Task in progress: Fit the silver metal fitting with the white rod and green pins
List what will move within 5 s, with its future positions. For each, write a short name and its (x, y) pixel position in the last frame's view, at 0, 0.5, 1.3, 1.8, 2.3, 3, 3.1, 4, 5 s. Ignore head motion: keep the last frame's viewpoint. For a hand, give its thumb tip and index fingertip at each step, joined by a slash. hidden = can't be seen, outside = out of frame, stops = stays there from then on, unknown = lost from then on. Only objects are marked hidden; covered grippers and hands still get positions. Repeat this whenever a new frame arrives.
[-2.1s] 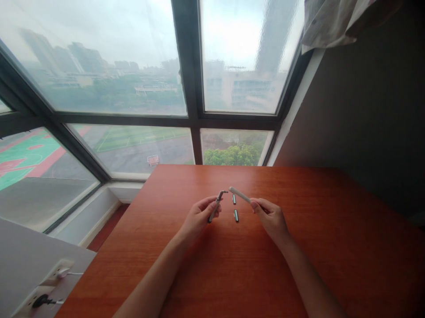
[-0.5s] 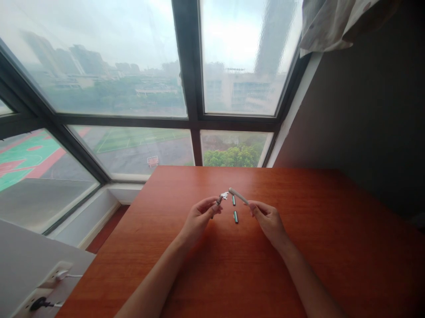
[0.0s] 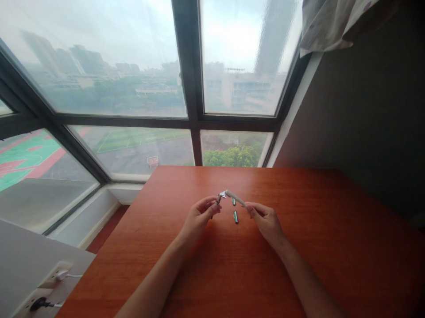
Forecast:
white toothbrush: (244, 205) (244, 204) (245, 205) (243, 206) (243, 206) (246, 203) (244, 204) (244, 205) (258, 199)
right hand: (248, 207)/(242, 209) (249, 206)/(241, 207) (249, 205)/(241, 210) (248, 206)/(240, 211) (248, 205)/(239, 212) (250, 206)/(245, 207) (249, 207)/(244, 208) (248, 206)/(243, 210) (259, 201)/(256, 201)

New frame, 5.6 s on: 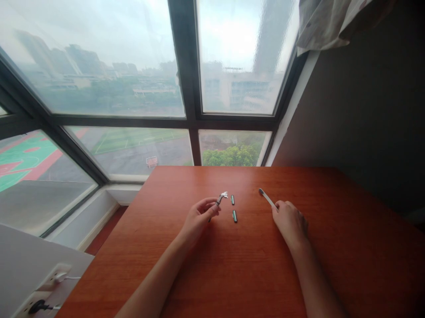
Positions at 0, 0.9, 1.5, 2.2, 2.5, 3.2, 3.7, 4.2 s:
silver metal razor handle: (218, 203) (217, 201) (218, 202) (219, 205) (220, 206) (223, 207) (228, 210) (228, 211)
green and black razor cartridge: (234, 216) (234, 216) (234, 216) (234, 216) (235, 217) (237, 212) (241, 206) (240, 205)
left hand: (218, 207)/(219, 201) (216, 206)/(218, 200) (217, 208)/(219, 201) (220, 207)/(222, 204) (220, 208)/(223, 206) (223, 209)/(226, 207) (229, 214)/(229, 210) (230, 216)/(230, 212)
right hand: (275, 206)/(276, 208) (273, 207)/(273, 208) (245, 217)/(240, 207) (238, 220)/(235, 215) (239, 222)/(236, 220) (238, 218)/(235, 214) (244, 208)/(238, 199) (244, 210)/(238, 198)

